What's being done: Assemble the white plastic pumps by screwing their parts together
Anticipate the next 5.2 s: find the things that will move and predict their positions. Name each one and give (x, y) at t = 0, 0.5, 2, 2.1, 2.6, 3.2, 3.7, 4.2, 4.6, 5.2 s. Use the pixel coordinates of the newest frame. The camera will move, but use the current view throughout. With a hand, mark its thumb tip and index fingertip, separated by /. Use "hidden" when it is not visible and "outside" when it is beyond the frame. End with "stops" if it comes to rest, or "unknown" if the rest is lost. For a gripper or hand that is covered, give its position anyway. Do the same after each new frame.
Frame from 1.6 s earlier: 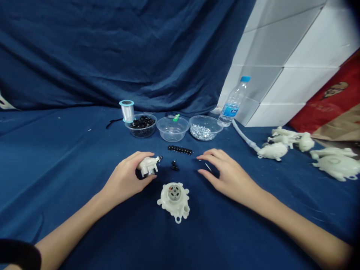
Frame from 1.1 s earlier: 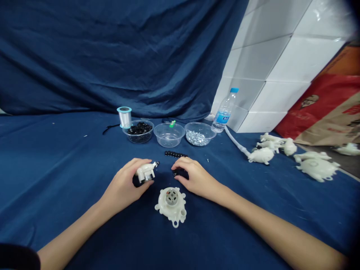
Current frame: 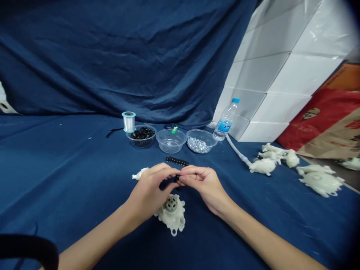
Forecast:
small black plastic fitting: (177, 178) (178, 179) (175, 178) (175, 178) (175, 179) (174, 183) (176, 181) (179, 184) (181, 182) (176, 185)
left hand: (178, 181)/(183, 174) (178, 181)/(178, 179) (174, 179)/(173, 181) (174, 178)/(174, 183) (174, 186)/(174, 176) (171, 178)/(173, 185) (170, 181)/(175, 180) (177, 189)/(177, 186) (182, 185)/(181, 182) (173, 180)/(176, 173)
right hand: (179, 177)/(180, 174) (180, 177)/(181, 169) (180, 180)/(181, 170) (181, 182)/(181, 172) (181, 179)/(180, 169) (179, 183)/(178, 172) (178, 180)/(177, 170) (181, 187)/(178, 174) (187, 170)/(183, 170) (179, 191)/(178, 179)

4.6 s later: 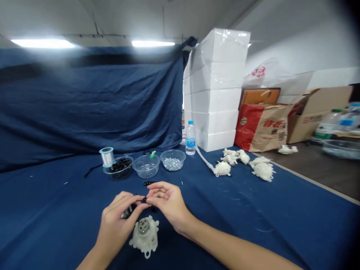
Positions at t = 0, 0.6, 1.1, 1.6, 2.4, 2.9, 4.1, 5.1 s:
small white plastic pump with motor and black fitting: (127, 212) (127, 212) (127, 212) (127, 212) (127, 212) (124, 201) (112, 207) (113, 201)
small black plastic fitting: (144, 200) (139, 204) (140, 205) (137, 209) hidden hidden hidden hidden
left hand: (145, 203)/(144, 200) (137, 200)/(140, 193) (138, 204)/(142, 201) (135, 204)/(140, 215) (137, 202)/(141, 195) (136, 199)/(135, 195) (118, 194)/(125, 191) (114, 193)/(123, 186)
right hand: (148, 188)/(147, 189) (141, 208)/(139, 198) (142, 204)/(142, 196) (146, 213)/(135, 212) (154, 189)/(152, 186) (153, 190)/(152, 187) (152, 191)/(151, 189) (152, 191)/(151, 190)

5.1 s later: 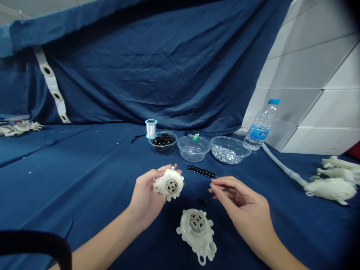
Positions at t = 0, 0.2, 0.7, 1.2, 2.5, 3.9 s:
small white plastic pump with motor and black fitting: (170, 184) (170, 184) (170, 185) (170, 185) (170, 189) (170, 196)
left hand: (166, 172)/(174, 166) (167, 173)/(175, 166) (168, 175)/(175, 166) (168, 173)/(174, 168) (165, 165)/(173, 170) (175, 174)/(180, 176)

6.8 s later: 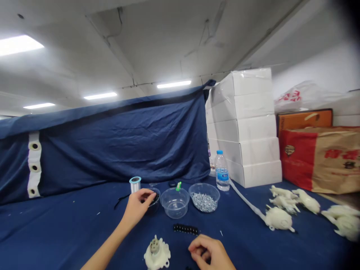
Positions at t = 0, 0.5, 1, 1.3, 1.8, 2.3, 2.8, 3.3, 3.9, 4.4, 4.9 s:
small black plastic fitting: hidden hidden hidden hidden hidden (177, 248) (175, 247) (179, 254) (182, 260) stops
small silver screw: hidden hidden hidden hidden hidden hidden hidden (188, 248) (185, 257) (186, 259) (186, 260)
left hand: (156, 194)/(155, 193) (173, 240)/(173, 239) (186, 260)/(184, 261) (173, 258)/(168, 226) (180, 252)/(183, 241) (177, 251)/(181, 249) (174, 248)/(182, 245) (178, 254)/(184, 247) (184, 263)/(185, 260) (185, 263)/(186, 261) (183, 261)/(190, 254)
right hand: (192, 253)/(188, 255) (191, 255)/(183, 243) (181, 257)/(181, 249) (185, 241)/(186, 242) (184, 246)/(186, 245) (191, 263)/(188, 259) (187, 247)/(186, 239) (187, 251)/(189, 236) (183, 263)/(187, 246) (183, 268)/(189, 251) (184, 267)/(190, 253)

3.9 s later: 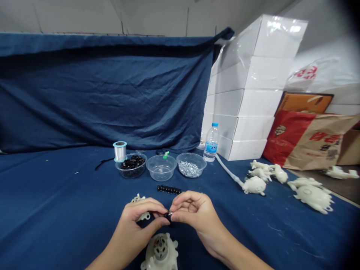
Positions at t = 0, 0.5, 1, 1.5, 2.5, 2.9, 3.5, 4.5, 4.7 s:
large white plastic pump with motor: (161, 253) (161, 253) (161, 253) (161, 253) (161, 253) (161, 253) (161, 253) (192, 252) (214, 241)
small black plastic fitting: (167, 216) (168, 217) (168, 217) (166, 216) (167, 213) (161, 212) (127, 244) hidden hidden
left hand: (168, 218)/(170, 215) (170, 218)/(172, 217) (168, 217)/(177, 212) (164, 217)/(170, 210) (165, 214)/(171, 212) (164, 214)/(165, 209) (140, 252)/(140, 236) (174, 255)/(181, 263) (197, 249)/(196, 247)
right hand: (169, 219)/(174, 204) (168, 224)/(175, 209) (169, 222)/(176, 210) (168, 222)/(174, 208) (168, 212)/(170, 203) (170, 208)/(171, 201) (171, 205)/(172, 200) (182, 189)/(184, 186) (194, 178)/(198, 175)

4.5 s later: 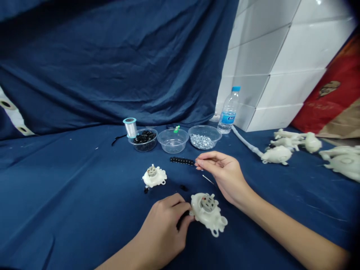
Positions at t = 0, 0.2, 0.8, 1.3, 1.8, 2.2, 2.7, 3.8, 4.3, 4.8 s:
small white plastic pump with motor and black fitting: (154, 176) (154, 176) (163, 186) (164, 194) (160, 211) (158, 208) (159, 213) (147, 213) (149, 215) (155, 215)
large white plastic pump with motor: (208, 211) (230, 204) (228, 202) (228, 202) (228, 202) (228, 202) (228, 202) hidden hidden hidden
small black plastic fitting: hidden hidden hidden (148, 179) (148, 198) (149, 220) (149, 220) hidden hidden hidden
left hand: (191, 213)/(198, 219) (213, 211)/(212, 208) (152, 175)/(154, 174) (157, 176)/(157, 176) (157, 225)/(156, 212) (151, 229)/(157, 222) (147, 225)/(153, 219) (150, 220)/(146, 197) (152, 223)/(147, 196) (158, 220)/(155, 192)
right hand: (197, 160)/(200, 157) (212, 149)/(216, 146) (188, 175)/(184, 170) (180, 192)/(159, 182) (181, 199)/(154, 194) (180, 200)/(156, 196) (162, 194)/(152, 178) (147, 217)/(139, 216) (151, 216)/(141, 218) (163, 214)/(148, 221)

